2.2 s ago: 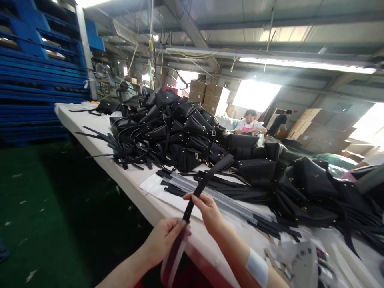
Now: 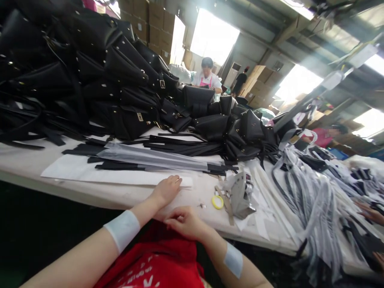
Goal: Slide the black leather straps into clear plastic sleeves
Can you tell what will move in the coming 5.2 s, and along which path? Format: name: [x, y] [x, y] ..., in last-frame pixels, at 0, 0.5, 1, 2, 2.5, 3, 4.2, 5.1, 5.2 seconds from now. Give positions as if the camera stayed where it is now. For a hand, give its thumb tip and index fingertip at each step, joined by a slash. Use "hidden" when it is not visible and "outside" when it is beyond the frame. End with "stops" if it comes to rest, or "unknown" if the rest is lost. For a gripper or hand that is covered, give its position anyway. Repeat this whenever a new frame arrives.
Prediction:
black leather strap: hidden hidden hidden [50, 130] [35, 115] [138, 154] [172, 182] stops
clear plastic sleeve: hidden [179, 181] [102, 239] hidden hidden [54, 249] [115, 239] [120, 238] [120, 238]
left hand: [177, 188]/[181, 184] [179, 182]/[179, 185] [115, 209]/[111, 217] unknown
right hand: [166, 221]/[164, 225] [177, 212]/[175, 216] [117, 241]/[121, 248] [68, 139]/[71, 137] [44, 123]/[57, 124] [133, 134]/[140, 140] [159, 185]/[159, 188] [154, 191]/[150, 198] [164, 185]/[147, 198]

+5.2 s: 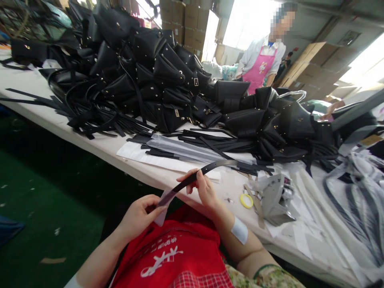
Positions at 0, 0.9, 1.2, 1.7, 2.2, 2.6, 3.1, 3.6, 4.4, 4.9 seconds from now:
black leather strap: [203, 170] [196, 183] [188, 189] [180, 180] [171, 169] [157, 168] [139, 171] [184, 139] hidden hidden
clear plastic sleeve: [164, 206] [165, 215] [159, 226] [165, 211] [163, 194] [152, 191] [141, 175] [180, 136] hidden hidden
left hand: [167, 207]/[166, 209] [170, 207]/[166, 218] [174, 205]/[175, 210] [179, 186]/[178, 195] [174, 169]/[175, 178] [161, 162]/[166, 169] [113, 134]/[120, 137] [135, 120]/[135, 125] [205, 177]/[207, 181] [186, 180]/[185, 184]
right hand: [198, 170]/[184, 179] [201, 172]/[188, 178] [199, 174]/[188, 175] [181, 171]/[174, 173] [177, 147]/[170, 147] [159, 150]/[154, 151] [162, 216]/[155, 211] [226, 147]/[227, 142] [230, 167]/[228, 170] [184, 196]/[180, 194]

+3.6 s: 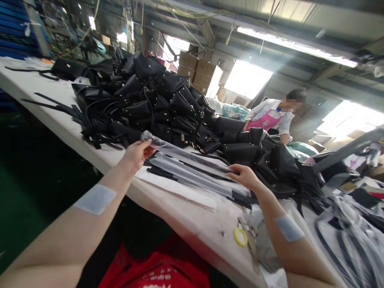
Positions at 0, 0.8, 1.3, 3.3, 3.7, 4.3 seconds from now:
clear plastic sleeve: hidden hidden [188, 207] hidden hidden [140, 242]
black leather strap: hidden hidden hidden [138, 137] [157, 146] [144, 181]
left hand: [151, 140]/[150, 144] [201, 203]/[203, 208] [188, 203]/[185, 207] unknown
right hand: [225, 175]/[226, 171] [227, 195]/[224, 197] [183, 220]/[177, 217] [145, 145]/[148, 145] [167, 158]/[167, 160] [165, 220]/[165, 226]

